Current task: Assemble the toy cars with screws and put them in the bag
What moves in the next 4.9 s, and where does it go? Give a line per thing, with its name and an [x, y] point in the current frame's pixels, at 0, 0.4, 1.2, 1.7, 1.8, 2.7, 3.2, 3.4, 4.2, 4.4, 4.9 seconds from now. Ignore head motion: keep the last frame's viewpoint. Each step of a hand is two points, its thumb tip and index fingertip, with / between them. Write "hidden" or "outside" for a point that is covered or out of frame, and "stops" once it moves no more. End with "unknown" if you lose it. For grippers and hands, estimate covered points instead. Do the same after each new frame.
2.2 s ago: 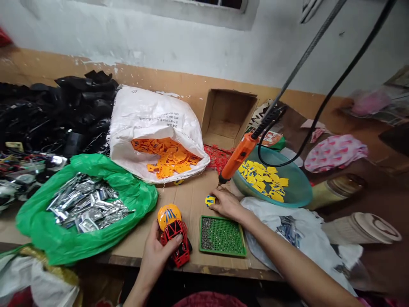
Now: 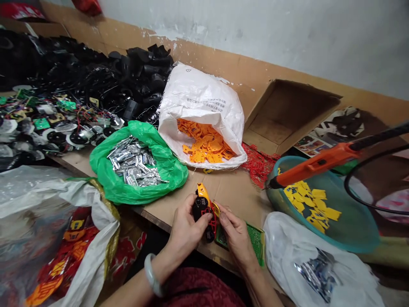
red and orange toy car: [205, 211] [205, 211] [200, 211] [202, 209] [204, 212] [209, 218] [211, 225] stops
orange electric screwdriver: [311, 166] [311, 166] [311, 166] [311, 166] [311, 166] [311, 166] [323, 183] [342, 215] [326, 236] stops
yellow roof panel with blue print: [216, 209] [215, 208] [208, 207] [208, 210] [210, 214] [215, 220] [217, 226] stops
left hand: [213, 213]/[209, 200] [211, 211]/[207, 202] [207, 210]/[201, 195] [213, 213]/[203, 199] [213, 214]/[206, 200] [218, 223]/[211, 211] [221, 229]/[214, 216] stops
right hand: [220, 212]/[212, 202] [217, 212]/[211, 204] [209, 214]/[206, 203] [204, 223]/[206, 206] [213, 222]/[214, 206] [244, 211]/[243, 197] [284, 189]/[291, 180] [295, 208]/[296, 199] [279, 222]/[283, 219] stops

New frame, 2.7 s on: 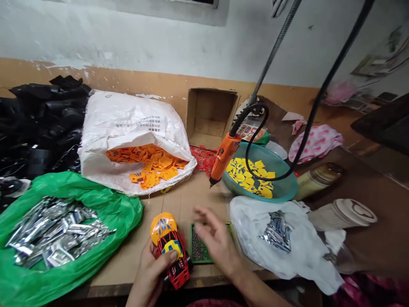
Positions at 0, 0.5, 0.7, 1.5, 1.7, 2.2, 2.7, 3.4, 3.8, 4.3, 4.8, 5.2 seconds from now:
red and orange toy car: [170, 249] [175, 254] stops
orange electric screwdriver: [224, 158] [234, 170] [251, 191] [253, 211] [252, 213] [252, 213] [223, 208] [206, 215] [206, 220] [249, 211] [249, 215] [250, 216]
yellow roof panel with blue print: [173, 249] [178, 254] stops
left hand: [178, 250]/[174, 236] [183, 254]/[178, 240] [186, 254]/[179, 239] [186, 254]/[179, 242] [186, 254]/[180, 243] [186, 254]/[180, 241] [184, 254]/[179, 237] [183, 253]/[177, 236] [183, 251]/[176, 237] [183, 252]/[178, 239] stops
right hand: [196, 222]/[194, 207] [218, 184]/[221, 173] [230, 197]/[230, 188] [227, 214]/[231, 209] [227, 215]/[231, 210] [228, 215]/[231, 210] [200, 214]/[203, 205] [184, 224]/[188, 214] [178, 234]/[185, 225] [223, 214]/[227, 207] [225, 217]/[228, 211] [225, 219]/[228, 212]

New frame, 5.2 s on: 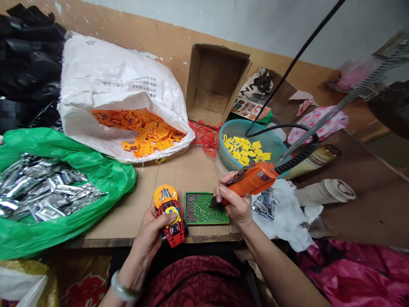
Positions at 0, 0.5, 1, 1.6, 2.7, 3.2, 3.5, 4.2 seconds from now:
orange electric screwdriver: [249, 182] [249, 180] [236, 176] [232, 180] [254, 181] [254, 181] [254, 181] [263, 173]
left hand: [178, 214]/[174, 202] [177, 213]/[173, 202] [175, 211]/[170, 200] [176, 211]/[169, 200] [171, 208]/[166, 199] [171, 207]/[168, 199] [171, 207]/[168, 199] [166, 205]/[152, 192]
right hand: [221, 186]/[225, 181] [221, 183]/[224, 178] [197, 189]/[200, 180] [192, 194]/[196, 187] [226, 183]/[229, 178] [226, 184]/[229, 180] [226, 185]/[229, 181] [227, 178]/[229, 171]

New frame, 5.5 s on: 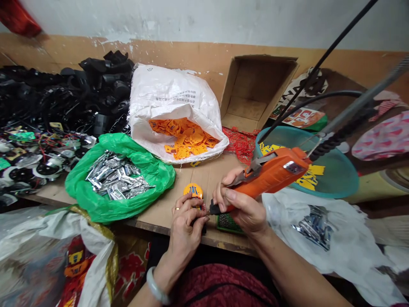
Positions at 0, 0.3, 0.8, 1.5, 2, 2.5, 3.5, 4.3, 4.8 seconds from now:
red and orange toy car: [195, 205] [196, 206] [198, 220] [193, 227] [194, 211] [193, 211] [194, 212] [207, 219] [207, 220]
orange electric screwdriver: [265, 177] [269, 176] [290, 174] [299, 176] [260, 174] [249, 177] [254, 166] [289, 124] [289, 124]
yellow roof panel with blue print: hidden [197, 211] [200, 221] [197, 226] [197, 208] [197, 208] [197, 211] hidden hidden
left hand: [204, 213]/[208, 218] [202, 213]/[200, 200] [201, 212]/[194, 198] [197, 212]/[193, 207] [194, 198]/[190, 196] stops
right hand: [225, 190]/[228, 182] [228, 189]/[230, 181] [243, 185]/[245, 177] [250, 187]/[251, 179] [223, 187]/[223, 179] [215, 190]/[216, 184] [222, 176]/[223, 171] [212, 212]/[210, 204] [316, 232]/[313, 227]

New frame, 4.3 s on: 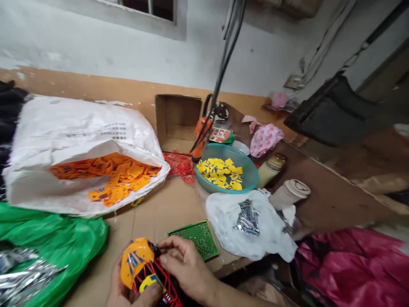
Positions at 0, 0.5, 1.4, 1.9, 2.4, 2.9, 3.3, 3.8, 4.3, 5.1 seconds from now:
red and orange toy car: [148, 277] [149, 280] [149, 285] [140, 283] [135, 284] [130, 285] [139, 270] [134, 261] [136, 271] [127, 266]
yellow roof panel with blue print: hidden hidden [145, 290] [135, 288] [132, 288] [128, 287] [139, 261] [142, 249] [142, 253] [131, 250]
chrome side panel: hidden [246, 220] [175, 262] [168, 245] [151, 247] [147, 246] [147, 239] [159, 235] [152, 244] [145, 252]
right hand: [153, 263]/[153, 252] [248, 224]/[245, 221] [186, 254]/[168, 264] [167, 247]/[163, 232] [150, 251]/[151, 228] [145, 246]/[145, 229] [150, 240]/[153, 224] [162, 236]/[158, 231] [149, 253]/[144, 247] [145, 254]/[140, 241]

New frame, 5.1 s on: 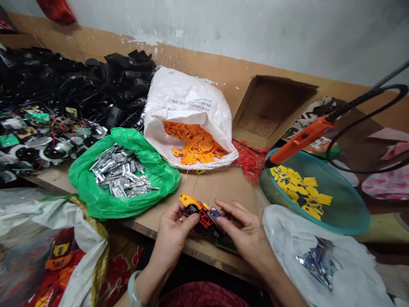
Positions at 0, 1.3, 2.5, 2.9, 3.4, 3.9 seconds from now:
red and orange toy car: [201, 215] [199, 210] [203, 223] [208, 228] stops
orange electric screwdriver: [298, 142] [298, 142] [308, 165] [349, 219] [323, 228] [315, 226]
yellow roof panel with blue print: [205, 206] [206, 204] [212, 218] [217, 225] stops
chrome side panel: [214, 214] [201, 214] [201, 220] [206, 227] stops
left hand: [202, 212]/[198, 205] [198, 209]/[191, 197] [207, 222]/[199, 208] [213, 228]/[204, 214] stops
right hand: [215, 216]/[211, 204] [212, 220]/[207, 208] [274, 179]/[296, 166] [282, 209]/[287, 199] [267, 216]/[268, 211] [263, 216]/[267, 212]

